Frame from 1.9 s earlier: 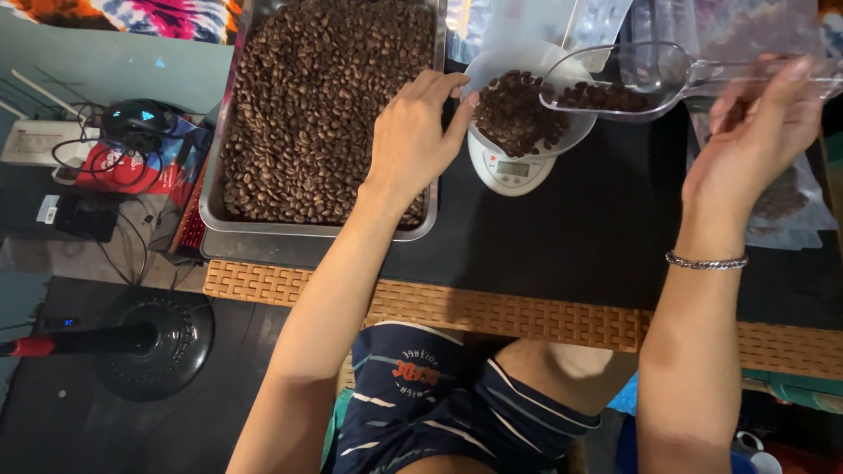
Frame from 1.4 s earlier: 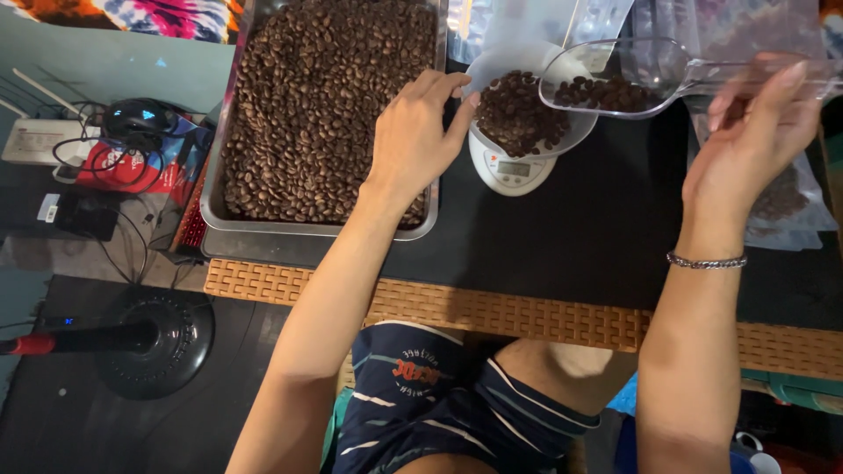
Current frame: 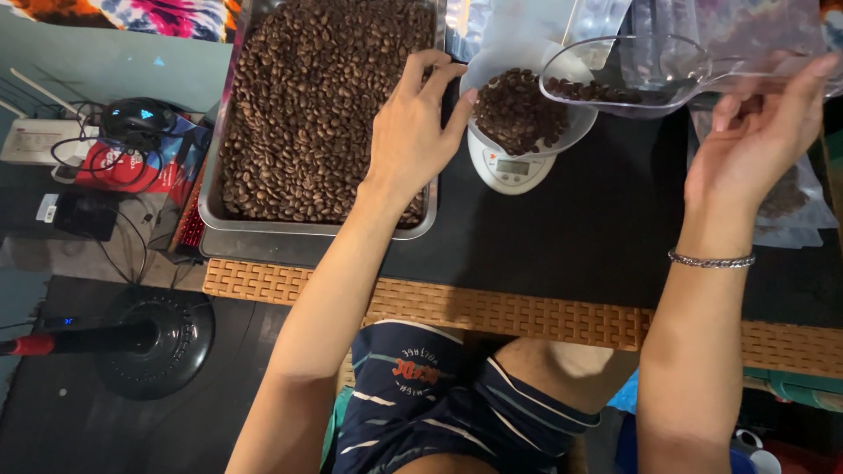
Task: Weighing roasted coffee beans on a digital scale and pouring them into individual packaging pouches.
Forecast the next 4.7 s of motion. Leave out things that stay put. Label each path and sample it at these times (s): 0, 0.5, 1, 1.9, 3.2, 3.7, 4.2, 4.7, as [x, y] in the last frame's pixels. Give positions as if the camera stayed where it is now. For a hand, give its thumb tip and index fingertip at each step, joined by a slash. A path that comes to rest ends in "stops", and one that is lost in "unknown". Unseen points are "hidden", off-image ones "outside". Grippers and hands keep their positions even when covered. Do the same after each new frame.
clear plastic scoop: [665, 76] [666, 80] [646, 88] [658, 86] [664, 92] [670, 89] [676, 73] [674, 72]
right hand: [817, 76]/[777, 63] [816, 78]/[774, 64] [784, 76]/[743, 69] [806, 70]/[746, 72] [816, 87]/[789, 75] [826, 79]/[791, 72] [823, 79]/[783, 68] [825, 81]/[808, 55]

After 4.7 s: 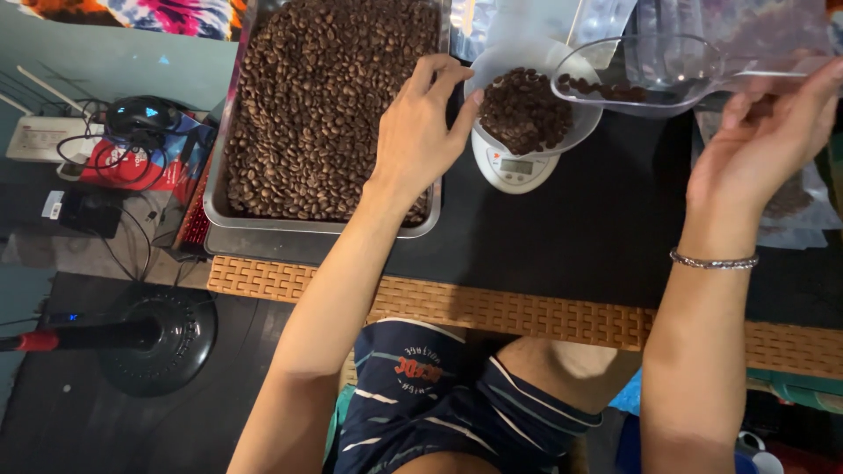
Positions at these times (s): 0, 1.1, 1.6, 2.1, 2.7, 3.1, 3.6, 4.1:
clear plastic scoop: [678, 75] [696, 74] [675, 74] [665, 63] [599, 52] [509, 75] [416, 131] [390, 153]
left hand: [478, 95]/[468, 73] [458, 84]/[456, 24] [461, 88]/[468, 38] [480, 92]/[487, 61] [479, 84]/[480, 58] [429, 45]/[423, 20] [383, 64]/[398, 59] [373, 84]/[371, 92]
right hand: [829, 86]/[812, 60] [828, 93]/[800, 71] [820, 89]/[754, 100] [800, 92]/[742, 98] [711, 85]/[697, 70] [577, 142]/[590, 121] [411, 255]/[416, 209] [484, 150]/[482, 116]

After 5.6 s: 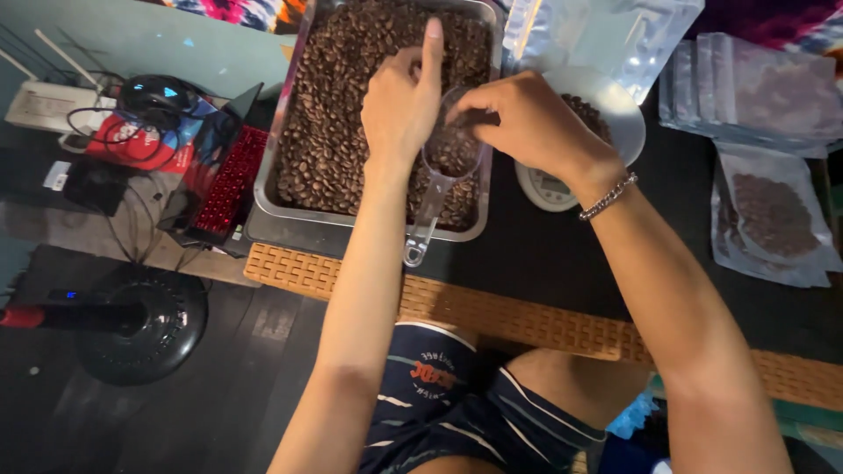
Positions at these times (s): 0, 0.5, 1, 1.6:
left hand: [434, 36]/[439, 64] [447, 37]/[449, 41] [506, 66]/[508, 64] [494, 59]/[497, 61]
right hand: [475, 127]/[447, 114] [576, 102]/[574, 95] [706, 130]/[706, 127] [610, 78]/[639, 82]

